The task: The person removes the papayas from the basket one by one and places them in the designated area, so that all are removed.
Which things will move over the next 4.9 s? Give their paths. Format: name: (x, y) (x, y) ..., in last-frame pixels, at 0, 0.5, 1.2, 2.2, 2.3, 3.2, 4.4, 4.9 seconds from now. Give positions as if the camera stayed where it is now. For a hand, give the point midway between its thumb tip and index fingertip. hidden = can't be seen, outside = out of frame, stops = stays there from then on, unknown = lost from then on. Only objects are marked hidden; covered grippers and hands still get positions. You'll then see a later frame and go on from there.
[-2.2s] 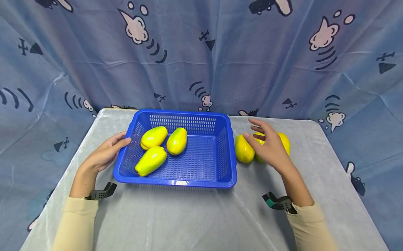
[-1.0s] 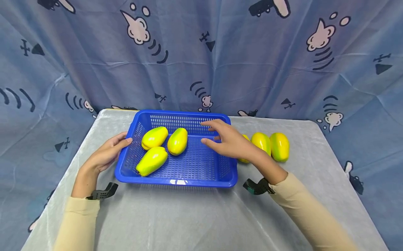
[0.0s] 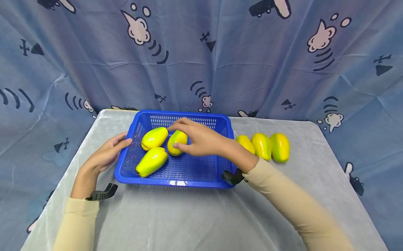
yellow-green papaya: (152, 162) (152, 162) (152, 162) (151, 164) (151, 165) (155, 161) (180, 150) (195, 147)
right hand: (178, 138) (169, 144) (154, 155) (157, 164) (157, 164) (160, 160) (189, 149) (204, 146)

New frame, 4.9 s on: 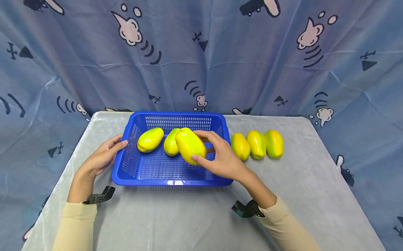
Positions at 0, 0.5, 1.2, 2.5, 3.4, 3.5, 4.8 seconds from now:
yellow-green papaya: (191, 146) (200, 145) (227, 148) (250, 169) (247, 175) stops
right hand: (199, 145) (209, 143) (238, 146) (260, 167) (258, 171) (258, 170) (265, 164)

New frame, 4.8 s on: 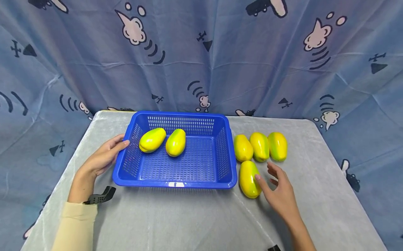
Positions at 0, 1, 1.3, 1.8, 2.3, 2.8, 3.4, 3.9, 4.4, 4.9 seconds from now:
right hand: (268, 167) (255, 146) (251, 140) (231, 132) (218, 129) (206, 126) (194, 128) (187, 134) (185, 134) (181, 138)

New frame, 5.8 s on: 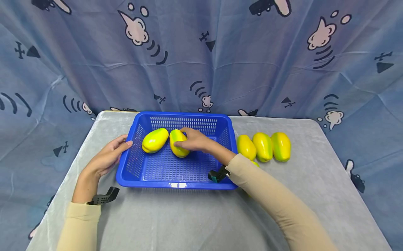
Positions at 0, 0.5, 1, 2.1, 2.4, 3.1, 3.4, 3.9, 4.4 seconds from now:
yellow-green papaya: (179, 143) (181, 142) (182, 141) (189, 146) (193, 147) (209, 148) (218, 149) (234, 150) (252, 152)
right hand: (185, 138) (187, 136) (187, 135) (194, 140) (200, 140) (216, 141) (226, 141) (245, 143) (263, 145)

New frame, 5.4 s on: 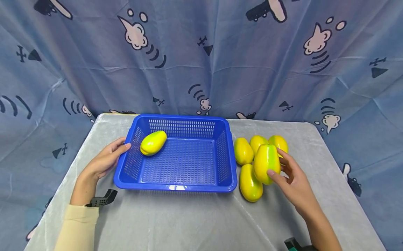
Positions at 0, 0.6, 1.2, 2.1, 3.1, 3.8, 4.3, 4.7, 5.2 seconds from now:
yellow-green papaya: (266, 164) (276, 172) (278, 179) (272, 182) (269, 179) stops
right hand: (278, 158) (287, 164) (286, 172) (280, 176) (277, 174) (279, 165) (272, 160) (263, 155) (251, 150)

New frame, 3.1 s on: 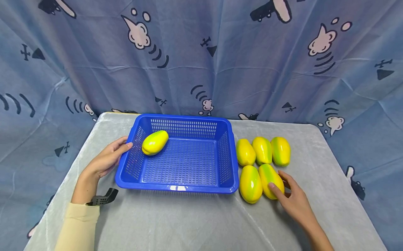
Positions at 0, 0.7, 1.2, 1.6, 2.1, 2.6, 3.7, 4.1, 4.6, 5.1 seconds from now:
right hand: (280, 176) (282, 166) (275, 161) (266, 157) (253, 151) (237, 146) (208, 141) (200, 141) (186, 145) (177, 145)

